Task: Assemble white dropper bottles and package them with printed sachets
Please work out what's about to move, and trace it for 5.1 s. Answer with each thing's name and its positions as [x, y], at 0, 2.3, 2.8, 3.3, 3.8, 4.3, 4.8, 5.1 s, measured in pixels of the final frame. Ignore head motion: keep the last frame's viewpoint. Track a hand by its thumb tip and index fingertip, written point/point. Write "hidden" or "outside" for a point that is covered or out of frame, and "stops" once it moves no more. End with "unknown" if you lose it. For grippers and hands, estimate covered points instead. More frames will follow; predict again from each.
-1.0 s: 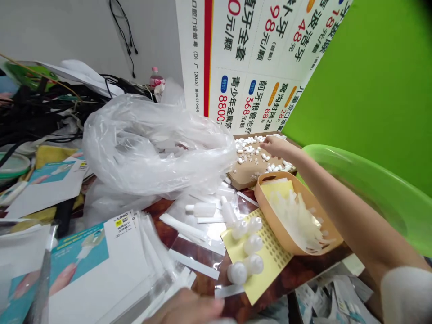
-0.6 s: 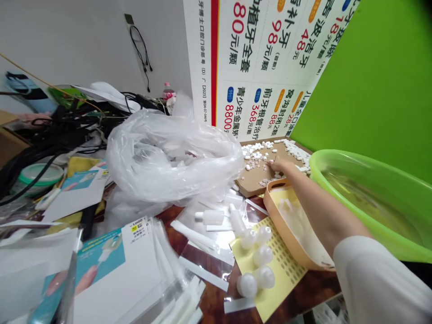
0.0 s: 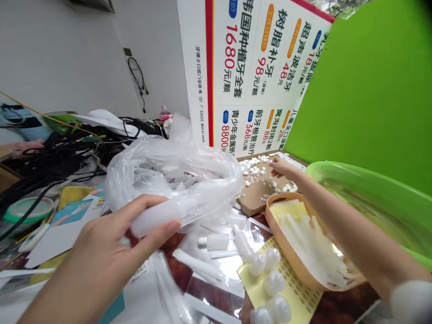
translucent white dropper bottle: [157, 218] hidden hidden hidden [212, 249] [205, 246] [211, 254] [216, 269]
small white bottle cap: hidden [240, 242] [237, 238] [236, 242] [242, 240] [244, 234] [238, 245] [253, 255]
right hand: [263, 164]/[264, 164] [236, 253]/[235, 242] [234, 249]/[234, 239] [233, 240]/[236, 251] [242, 244]/[235, 238] [242, 246]/[238, 230] [236, 247]/[238, 257] [279, 271]/[254, 286]

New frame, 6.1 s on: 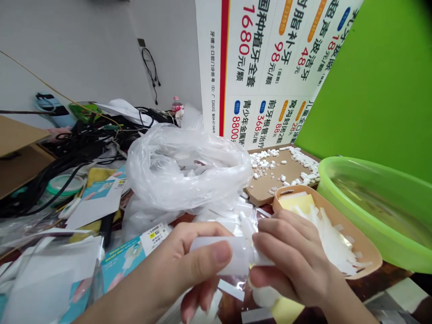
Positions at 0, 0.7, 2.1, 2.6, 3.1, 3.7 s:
translucent white dropper bottle: [223, 256] [255, 282] outside [220, 276] [202, 239] hidden
translucent white dropper bottle: [263, 292] [263, 292] [263, 292] [263, 292] [263, 292] [247, 226]
small white bottle cap: hidden hidden hidden [342, 238] [319, 232] [291, 226]
right hand: [252, 271]/[252, 251] [310, 273]/[329, 314] [242, 275]/[264, 318] [326, 237]/[324, 232] unknown

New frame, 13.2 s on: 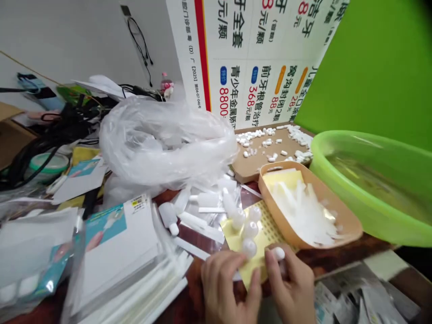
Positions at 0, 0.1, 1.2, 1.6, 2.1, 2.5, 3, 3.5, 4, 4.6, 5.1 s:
translucent white dropper bottle: [249, 248] [249, 248] [247, 294] [245, 294] [242, 290] [239, 292] [238, 287] [248, 294] [265, 299] [262, 318] [268, 317]
small white bottle cap: [278, 254] [282, 262] [270, 263] [265, 270] [260, 269] [260, 273] [257, 275] [267, 277] [286, 286] [278, 283] [281, 289]
left hand: [244, 274]/[240, 268] [248, 273]/[239, 262] [252, 296]/[262, 282] [255, 298]/[263, 279] [252, 292]/[256, 270] [256, 298]/[257, 281] [255, 295]/[257, 277] [256, 298]/[262, 285] [264, 290]/outside [253, 292]/[271, 310] outside
right hand: [261, 264]/[263, 269] [265, 266]/[270, 278] [274, 274]/[244, 249] [261, 285]/[236, 267] [269, 282]/[262, 267] [267, 286]/[263, 270] [281, 305]/[263, 274] [272, 289]/[270, 285] [290, 301]/[273, 285] [292, 303]/[269, 285] [298, 305]/[288, 306]

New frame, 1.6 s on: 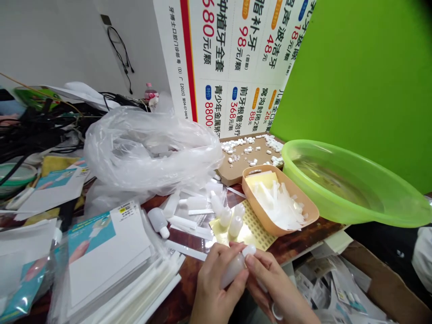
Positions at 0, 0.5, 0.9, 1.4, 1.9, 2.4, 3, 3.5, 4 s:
translucent white dropper bottle: [233, 268] [230, 266] [228, 267] [226, 264] [235, 267] [248, 269] [246, 283] [251, 281] [241, 317]
small white bottle cap: [249, 251] [245, 250] [245, 255] [243, 256] [251, 255] [265, 259] [259, 258] [262, 262] [253, 290]
small white bottle cap: [277, 311] [277, 312] [278, 313] [278, 313] [269, 291] [284, 295] [280, 302] [285, 311] hidden
left hand: [241, 268]/[247, 250] [239, 264]/[241, 246] [241, 268]/[242, 253] [240, 266]/[242, 250] [241, 269]/[245, 254] [247, 258]/[256, 286] [239, 260]/[253, 274] [254, 294]/[258, 282] [244, 281]/[251, 281]
right hand: [245, 254]/[225, 250] [251, 252]/[246, 246] [250, 256]/[247, 247] [259, 266]/[247, 248] [253, 256]/[252, 256] [265, 260]/[254, 253] [266, 260]/[251, 255] [271, 260]/[265, 268] [262, 297]/[254, 295]

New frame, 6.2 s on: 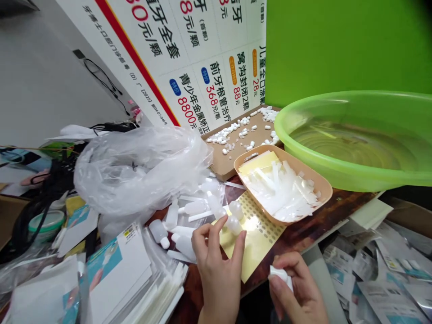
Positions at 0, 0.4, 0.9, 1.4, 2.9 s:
translucent white dropper bottle: [234, 226] [254, 245] [250, 273] [250, 282] outside
small white bottle cap: [279, 274] [282, 242] [284, 268] [273, 268] outside
left hand: [238, 233]/[228, 220] [253, 251]/[249, 237] [274, 280]/[266, 267] [258, 292]/[262, 286] outside
right hand: [276, 267]/[275, 268] [286, 248]/[278, 240] [287, 279]/[273, 266] [319, 318]/outside outside

